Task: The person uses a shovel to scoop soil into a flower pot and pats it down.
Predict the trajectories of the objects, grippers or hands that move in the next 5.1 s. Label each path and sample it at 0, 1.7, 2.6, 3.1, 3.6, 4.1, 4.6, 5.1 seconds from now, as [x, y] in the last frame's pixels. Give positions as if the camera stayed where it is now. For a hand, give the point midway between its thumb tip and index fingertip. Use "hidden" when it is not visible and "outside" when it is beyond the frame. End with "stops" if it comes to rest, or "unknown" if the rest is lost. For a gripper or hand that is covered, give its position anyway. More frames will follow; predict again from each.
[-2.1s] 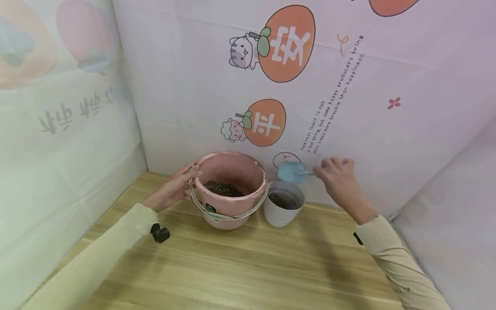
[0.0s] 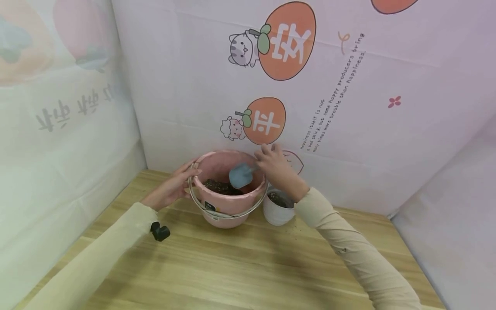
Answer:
small light-blue shovel: [246, 173] [236, 185] [232, 186] [232, 186] [231, 187] [228, 186] [225, 186] [227, 182]
right hand: [266, 164] [244, 173] [242, 181] unknown

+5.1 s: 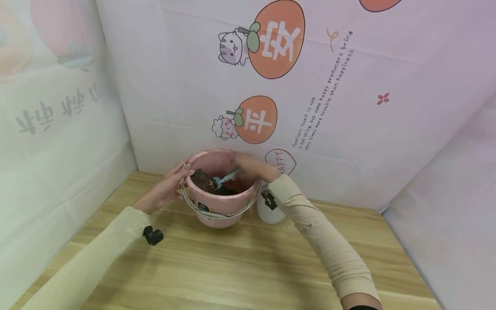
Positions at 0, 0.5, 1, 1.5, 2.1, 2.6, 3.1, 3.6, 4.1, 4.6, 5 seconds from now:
small light-blue shovel: [219, 182] [223, 176] [225, 172] [227, 170] [236, 167] [246, 163] [255, 160] [265, 159] [277, 160] [288, 164] [292, 171]
right hand: [237, 177] [240, 173] [240, 171] [243, 170] [252, 168] [262, 166] [272, 163] [283, 161] [296, 162] [305, 167] [310, 174]

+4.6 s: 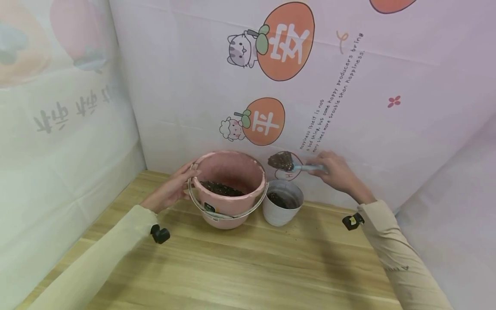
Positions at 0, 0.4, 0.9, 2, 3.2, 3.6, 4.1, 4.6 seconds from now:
small light-blue shovel: [295, 166] [299, 173] [302, 181] [306, 180] [301, 174] [298, 170] [292, 165] [282, 159]
right hand: [313, 170] [318, 176] [321, 183] [325, 179] [323, 173] [319, 170] [312, 165] [307, 160]

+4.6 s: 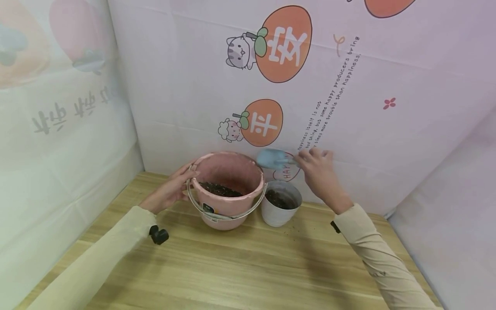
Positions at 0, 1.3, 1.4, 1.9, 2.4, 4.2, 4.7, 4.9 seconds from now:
small light-blue shovel: [280, 159] [256, 163] [253, 163] [239, 173] [239, 178] hidden [229, 187] [229, 187]
right hand: [305, 160] [278, 158] [275, 159] [258, 165] [252, 170] unknown

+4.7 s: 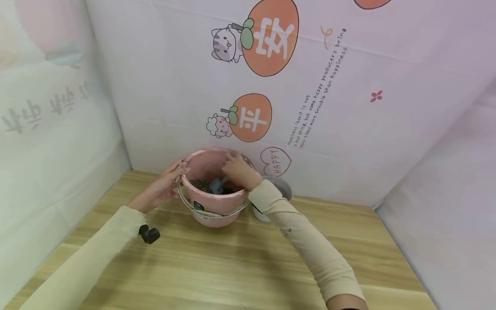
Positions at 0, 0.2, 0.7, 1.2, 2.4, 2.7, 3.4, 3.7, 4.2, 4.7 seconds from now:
small light-blue shovel: [219, 184] [218, 185] [218, 185] [216, 187] [216, 186] [216, 185] [220, 179] [220, 177] [222, 174] [226, 171]

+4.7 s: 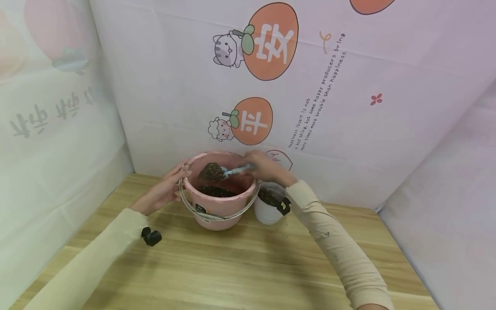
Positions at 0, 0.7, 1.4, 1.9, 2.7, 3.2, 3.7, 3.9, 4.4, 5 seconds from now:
small light-blue shovel: [227, 173] [239, 168] [251, 165] [264, 161] [283, 162] [288, 168] [292, 171] [295, 173] [297, 177] [295, 173]
right hand: [243, 172] [254, 169] [268, 167] [281, 163] [299, 165] [304, 170] [310, 171] [313, 172] [313, 175] [314, 170]

